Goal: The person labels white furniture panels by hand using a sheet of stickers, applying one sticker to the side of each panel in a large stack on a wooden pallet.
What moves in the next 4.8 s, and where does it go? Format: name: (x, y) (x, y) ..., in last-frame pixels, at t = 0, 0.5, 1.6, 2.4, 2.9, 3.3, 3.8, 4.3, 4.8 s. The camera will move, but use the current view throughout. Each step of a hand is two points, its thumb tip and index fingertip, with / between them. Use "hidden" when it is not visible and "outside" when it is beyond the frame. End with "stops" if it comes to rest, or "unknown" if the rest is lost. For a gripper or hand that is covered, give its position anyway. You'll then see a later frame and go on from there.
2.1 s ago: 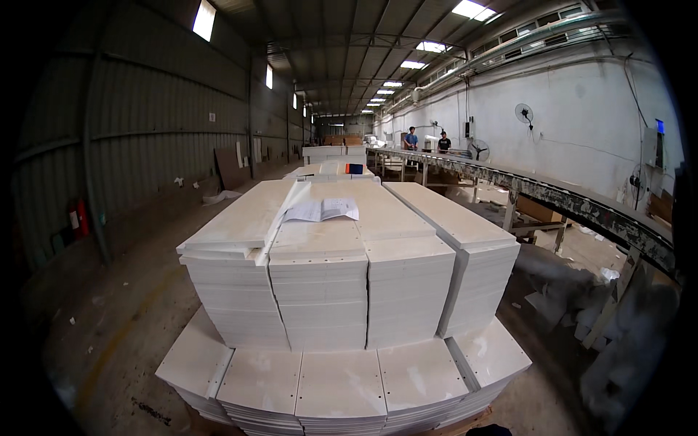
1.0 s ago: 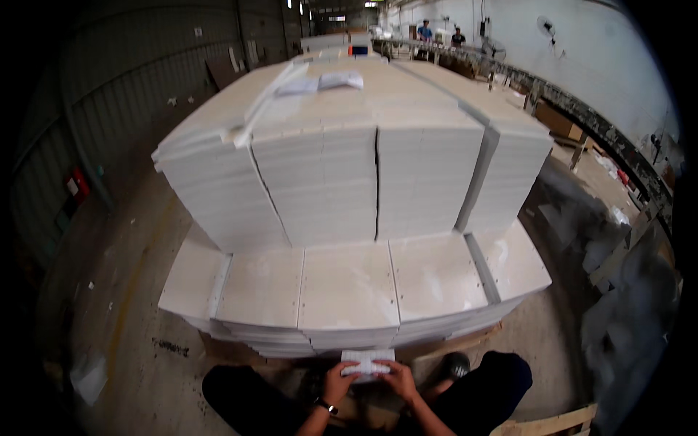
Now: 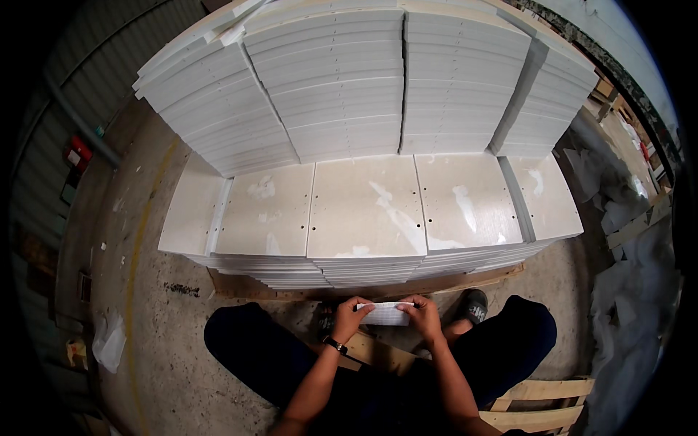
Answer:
white sticker sheet: (385, 314) (382, 319) (387, 327) (391, 330) (397, 335) (397, 337) (386, 329) (379, 321) (382, 322)
left hand: (373, 307)/(370, 305) (368, 306)/(368, 302) (383, 310)/(385, 302) (387, 307)/(391, 299) (395, 313)/(400, 305) (397, 309)/(401, 306) (381, 301)/(381, 293) (319, 277)/(320, 277) (313, 271)/(311, 275)
right hand: (400, 307)/(401, 306) (397, 305)/(397, 305) (393, 316)/(398, 313) (399, 315)/(402, 316) (405, 320)/(407, 320) (408, 313)/(407, 316) (398, 298)/(398, 305) stops

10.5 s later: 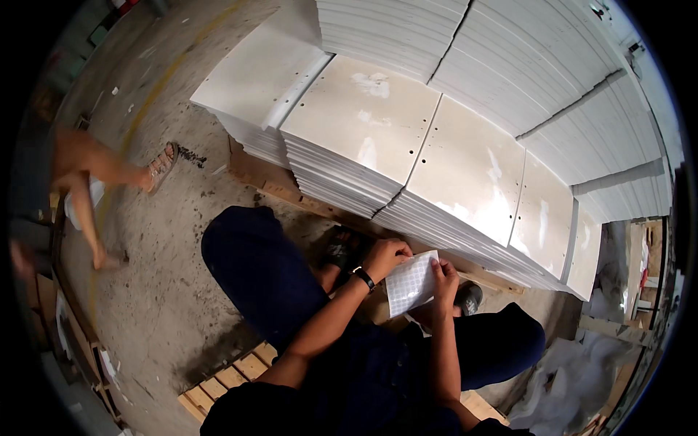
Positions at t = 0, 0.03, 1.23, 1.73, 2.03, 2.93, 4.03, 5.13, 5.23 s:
left hand: (405, 258)/(407, 253) (406, 258)/(408, 253) (365, 199)/(356, 207) (370, 206)/(364, 206) (364, 203)/(355, 204) (361, 203)/(351, 201) (367, 208)/(358, 203) stops

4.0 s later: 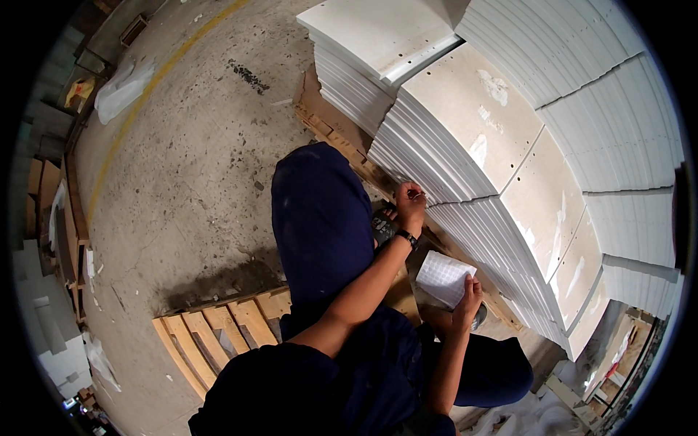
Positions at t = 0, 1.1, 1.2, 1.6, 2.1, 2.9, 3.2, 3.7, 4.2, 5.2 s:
left hand: (422, 195)/(417, 187) (425, 190)/(413, 189) (423, 189)/(416, 190) (449, 236)/(446, 238) (436, 257)/(436, 255) (433, 258)/(430, 255) (444, 226)/(440, 224) (419, 196)/(417, 196) (409, 194)/(406, 207) (414, 198)/(408, 198)

